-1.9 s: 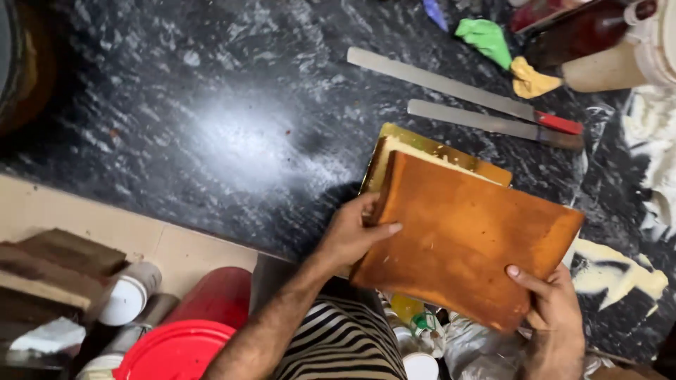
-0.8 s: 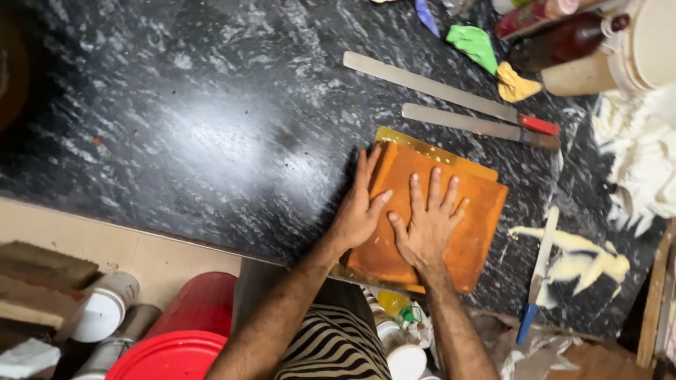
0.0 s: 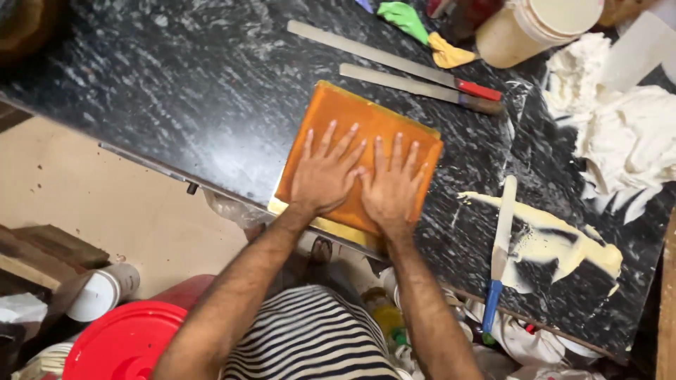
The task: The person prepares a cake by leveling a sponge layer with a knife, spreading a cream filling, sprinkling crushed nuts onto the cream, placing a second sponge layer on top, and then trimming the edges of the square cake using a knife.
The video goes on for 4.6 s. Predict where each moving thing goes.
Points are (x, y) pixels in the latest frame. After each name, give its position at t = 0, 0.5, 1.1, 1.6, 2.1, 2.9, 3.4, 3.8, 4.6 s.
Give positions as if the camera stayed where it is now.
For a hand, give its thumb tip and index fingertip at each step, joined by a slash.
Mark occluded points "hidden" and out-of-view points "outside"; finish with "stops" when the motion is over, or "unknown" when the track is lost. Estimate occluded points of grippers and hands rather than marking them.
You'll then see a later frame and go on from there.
square golden-brown sponge layer: (361, 160) (364, 166) (303, 148) (264, 141) (255, 133) (253, 131) (255, 117) (258, 132) (257, 133)
gold cake board with bottom layer: (356, 167) (356, 167) (298, 155) (266, 145) (259, 140) stops
long red-handled knife: (395, 60) (395, 60) (395, 60) (395, 60) (395, 60) (379, 60) (379, 55) (399, 108) (322, 151)
left hand: (362, 170)/(365, 139) (399, 191)/(395, 148) (250, 171)/(201, 155) (228, 133)/(181, 120) (318, 128)/(301, 92) (339, 129)/(314, 83) (312, 125)/(292, 80) (285, 112)/(267, 64) (317, 143)/(320, 114)
right hand: (360, 166)/(379, 135) (442, 195)/(455, 173) (319, 223)/(357, 198) (332, 175)/(344, 162) (341, 193)/(339, 178) (472, 86)/(476, 71) (457, 88)/(459, 76) (409, 195)/(421, 182) (309, 252)/(319, 255)

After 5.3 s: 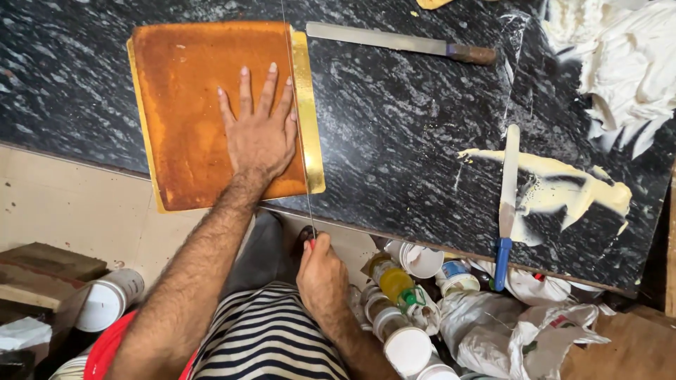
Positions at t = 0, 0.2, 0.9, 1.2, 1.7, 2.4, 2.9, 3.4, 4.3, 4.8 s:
square golden-brown sponge layer: (219, 114) (218, 114) (217, 112) (217, 115) (221, 115) (239, 125) (180, 128) (197, 121) (193, 116) (192, 117)
gold cake board with bottom layer: (225, 117) (225, 117) (225, 117) (225, 117) (225, 117) (241, 134) (186, 135) (203, 123) stops
long red-handled knife: (299, 127) (299, 128) (298, 119) (296, 113) (300, 106) (350, 152) (323, 157) (309, 151) (293, 158) (294, 159)
left hand: (293, 114)/(290, 78) (292, 115)/(290, 79) (293, 116)/(289, 81) (293, 115)/(290, 81) (295, 117)/(291, 82) (146, 160)/(183, 171) (162, 214)/(196, 196) (281, 155)/(287, 134) (287, 141)/(294, 107) (287, 141)/(294, 108)
right hand: (306, 243)/(317, 244) (304, 243)/(316, 244) (306, 232)/(315, 232) (305, 222)/(314, 221) (307, 221)/(315, 220) (345, 248)/(350, 241) (333, 255)/(338, 251) (285, 251)/(294, 251) (263, 259)/(269, 262) (266, 259)/(273, 258)

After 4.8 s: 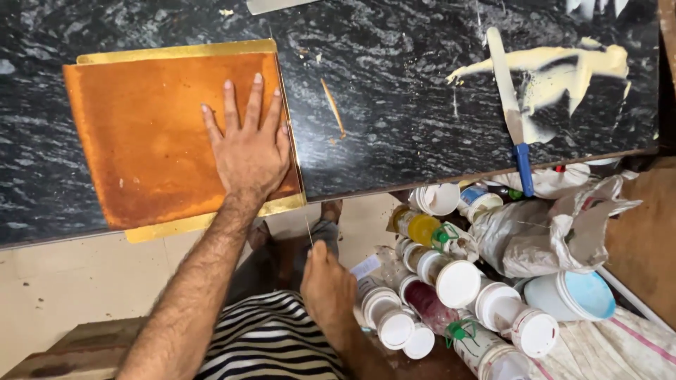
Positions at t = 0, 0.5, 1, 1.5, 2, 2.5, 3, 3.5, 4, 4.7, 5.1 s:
square golden-brown sponge layer: (182, 138) (178, 135) (181, 136) (182, 142) (186, 140) (188, 142) (194, 143) (213, 126) (116, 214) (103, 150) (101, 145)
gold cake board with bottom layer: (192, 140) (192, 140) (192, 140) (192, 140) (192, 140) (192, 140) (201, 147) (222, 139) (133, 217) (117, 146) (117, 146)
long red-handled knife: (293, 142) (289, 116) (288, 128) (292, 127) (287, 109) (287, 135) (319, 131) (324, 153) (312, 130) (238, 111) (192, 105)
dark brown sponge strip: hidden (291, 121) (297, 123) (298, 127) (343, 93) stops
left hand: (282, 126)/(275, 90) (283, 126)/(277, 91) (281, 127)/(275, 92) (273, 119)/(264, 86) (279, 92)/(273, 57) (271, 94)/(263, 60) (90, 239)/(157, 233) (94, 169)/(152, 159) (83, 297)/(100, 277) (174, 148)/(183, 138) (188, 121)/(162, 86)
right hand: (308, 245)/(313, 242) (305, 220)/(309, 218) (303, 229)/(309, 225) (316, 224)/(320, 225) (306, 218)/(310, 221) (304, 226)/(308, 225) (340, 220)/(343, 220) (339, 238)/(343, 229) (341, 228)/(342, 202) (283, 229)/(296, 228) (251, 282)/(268, 276)

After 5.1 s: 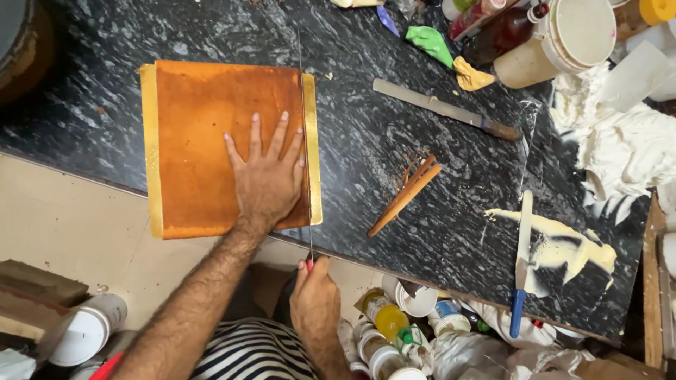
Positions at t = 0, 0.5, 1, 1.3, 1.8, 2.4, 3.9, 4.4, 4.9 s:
square golden-brown sponge layer: (230, 148) (231, 148) (227, 144) (228, 142) (224, 149) (226, 145) (234, 148) (237, 143) (223, 160)
long red-handled knife: (305, 150) (305, 154) (305, 158) (304, 145) (304, 157) (303, 148) (306, 155) (305, 149) (359, 180)
long brown sponge strip: hidden hidden hidden hidden (298, 143) (305, 142) (347, 147) stops
left hand: (303, 162)/(301, 131) (302, 161)/(301, 131) (302, 160)/(301, 132) (303, 160)/(301, 131) (302, 162)/(303, 132) (306, 162)/(304, 134) (304, 106)/(302, 77) (290, 106)/(287, 75) (131, 202)/(168, 211)
right hand: (277, 314)/(290, 314) (289, 296)/(301, 295) (302, 266)/(315, 269) (300, 252)/(313, 255) (301, 251)/(313, 255) (302, 254)/(313, 258) (312, 249)/(323, 251) (306, 259)/(314, 260) (333, 265)/(339, 267)

